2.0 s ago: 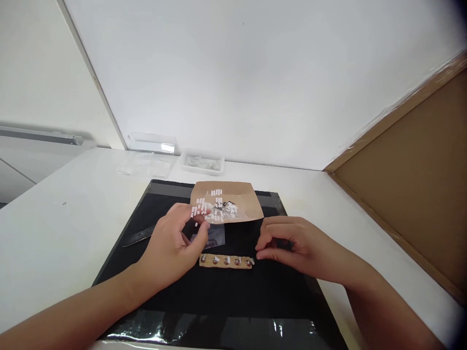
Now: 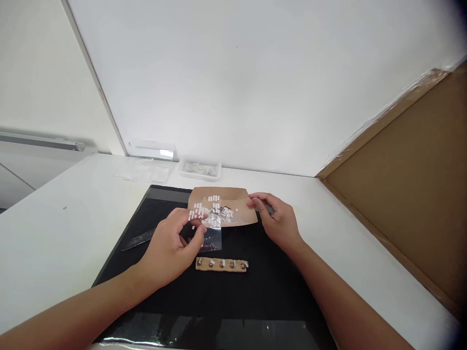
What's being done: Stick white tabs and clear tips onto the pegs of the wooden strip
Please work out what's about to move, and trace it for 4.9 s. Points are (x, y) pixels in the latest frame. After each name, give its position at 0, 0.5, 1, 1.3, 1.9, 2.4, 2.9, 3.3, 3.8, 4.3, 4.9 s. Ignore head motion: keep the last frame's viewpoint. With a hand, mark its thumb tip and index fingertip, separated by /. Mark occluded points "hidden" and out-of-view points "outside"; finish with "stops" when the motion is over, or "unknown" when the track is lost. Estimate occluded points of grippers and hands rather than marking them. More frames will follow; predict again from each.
clear plastic sheet of white tabs: (207, 219) (212, 219) (216, 222) (216, 221) (215, 225) (213, 227) (214, 229) (213, 232) stops
left hand: (204, 227)/(202, 226) (209, 229)/(209, 225) (216, 235)/(211, 225) (219, 235)/(215, 231) (220, 238)/(220, 235) (220, 235)/(219, 241) (221, 238)/(224, 241) (221, 237)/(217, 252) (221, 244)/(219, 249) stops
right hand: (254, 199)/(249, 197) (244, 225)/(242, 199) (235, 230)/(243, 216) (234, 232)/(241, 228) (233, 236)/(236, 236) (231, 239)/(231, 236) (225, 246)/(227, 238) (224, 246)/(227, 234) (229, 244)/(228, 240) stops

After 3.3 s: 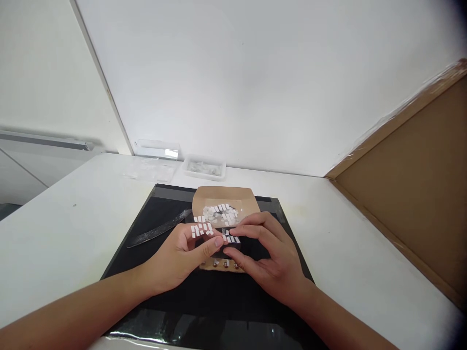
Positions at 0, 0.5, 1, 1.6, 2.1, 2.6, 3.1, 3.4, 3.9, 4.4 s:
clear plastic sheet of white tabs: (217, 231) (217, 231) (216, 231) (216, 232) (216, 233) (205, 217) stops
small white adhesive tab: hidden (227, 242) (228, 243) (228, 243) (234, 240) (240, 252) hidden hidden hidden hidden
left hand: (226, 237)/(221, 252) (225, 244)/(224, 248) (223, 246)/(227, 249) (223, 245)/(227, 248) (221, 241)/(226, 244) (207, 222)/(209, 227) stops
right hand: (229, 245)/(232, 234) (234, 244)/(233, 240) (238, 243)/(234, 243) (237, 244)/(234, 243) (241, 237)/(238, 240) (247, 251)/(251, 256) (245, 260)/(257, 275) (245, 260)/(255, 274) (243, 261)/(253, 274) (242, 264)/(252, 272)

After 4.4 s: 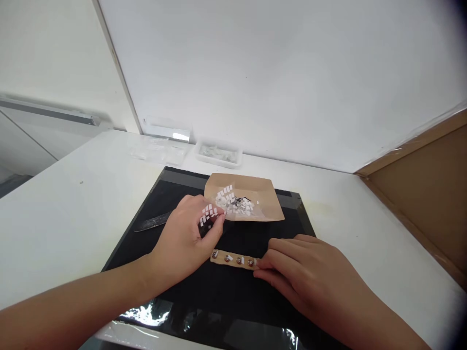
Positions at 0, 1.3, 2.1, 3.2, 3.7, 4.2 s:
clear plastic sheet of white tabs: (218, 206) (218, 207) (219, 206) (237, 233) (240, 232) (239, 229)
left hand: (220, 216)/(221, 217) (220, 215)/(223, 219) (224, 218)/(228, 217) (245, 242)/(244, 248) (253, 246)/(250, 256) (255, 248)/(257, 260)
right hand: (259, 263)/(270, 272) (261, 257)/(266, 271) (258, 262)/(268, 275) (260, 245)/(262, 255) (259, 253)/(265, 256) (261, 251)/(266, 251)

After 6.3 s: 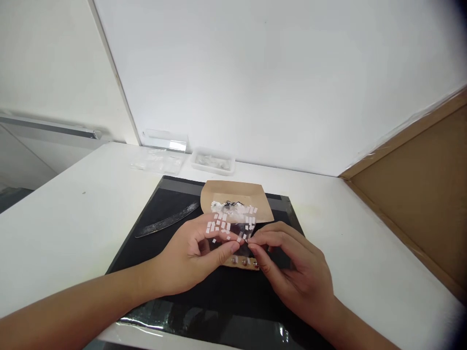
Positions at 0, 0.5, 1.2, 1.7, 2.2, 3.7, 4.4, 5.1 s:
clear plastic sheet of white tabs: (231, 228) (191, 187) (167, 191) stops
small white adhesive tab: (248, 242) (250, 235) (246, 230) (240, 235) (209, 252) hidden hidden hidden
left hand: (240, 242)/(239, 247) (199, 191)/(185, 177) (214, 236)/(220, 226) (211, 260)/(219, 243) (209, 262)/(220, 258) (211, 258)/(211, 253) (211, 259)/(210, 253) (210, 257)/(218, 262)
right hand: (255, 244)/(252, 245) (257, 237)/(256, 240) (251, 230)/(253, 238) (247, 236)/(248, 242) (219, 248)/(224, 258) (214, 253)/(219, 261) (221, 251)/(219, 262) (226, 234)/(232, 241)

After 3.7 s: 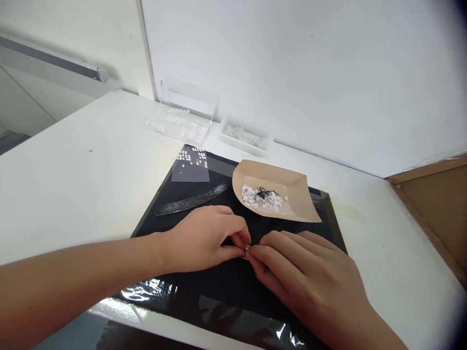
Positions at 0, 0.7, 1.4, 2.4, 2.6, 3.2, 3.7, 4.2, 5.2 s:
small decorated nail tip: (247, 250) (247, 250) hidden hidden hidden (247, 251) (245, 249) (247, 248) (274, 250)
left hand: (245, 253)/(245, 248) (244, 254)/(244, 248) (246, 254)/(255, 260) (245, 255)/(252, 256) (247, 254)/(253, 255) (244, 253)/(251, 252) (241, 251)/(244, 249) (245, 250)/(247, 250) (269, 252)/(270, 254)
right hand: (257, 253)/(260, 262) (268, 253)/(260, 263) (286, 238)/(290, 247) (300, 222)/(306, 242) (300, 222)/(305, 243) (298, 220)/(294, 234) (288, 222)/(289, 222) (306, 216)/(286, 211) (273, 252)/(272, 244)

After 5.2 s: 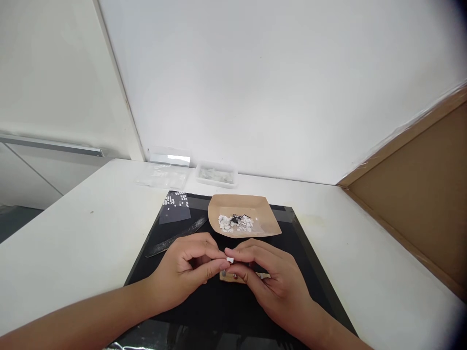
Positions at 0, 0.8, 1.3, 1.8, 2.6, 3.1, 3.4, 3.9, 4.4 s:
small decorated nail tip: (229, 261) hidden hidden (226, 260) (225, 262) (225, 264) (225, 265) (225, 266) (222, 269)
left hand: (227, 263)/(230, 266) (224, 273)/(231, 268) (219, 268)/(231, 268) (219, 265)/(225, 265) (216, 264)/(229, 262) (219, 260)/(228, 263) (220, 260)/(227, 263) (219, 261)/(226, 265) (216, 264)/(221, 269)
right hand: (230, 263)/(224, 255) (241, 256)/(231, 257) (240, 258)/(230, 260) (233, 263)/(229, 261) (233, 265)/(229, 264) (232, 263)/(231, 269) (231, 264)/(233, 272) (232, 266)/(233, 273) (229, 270)/(229, 276)

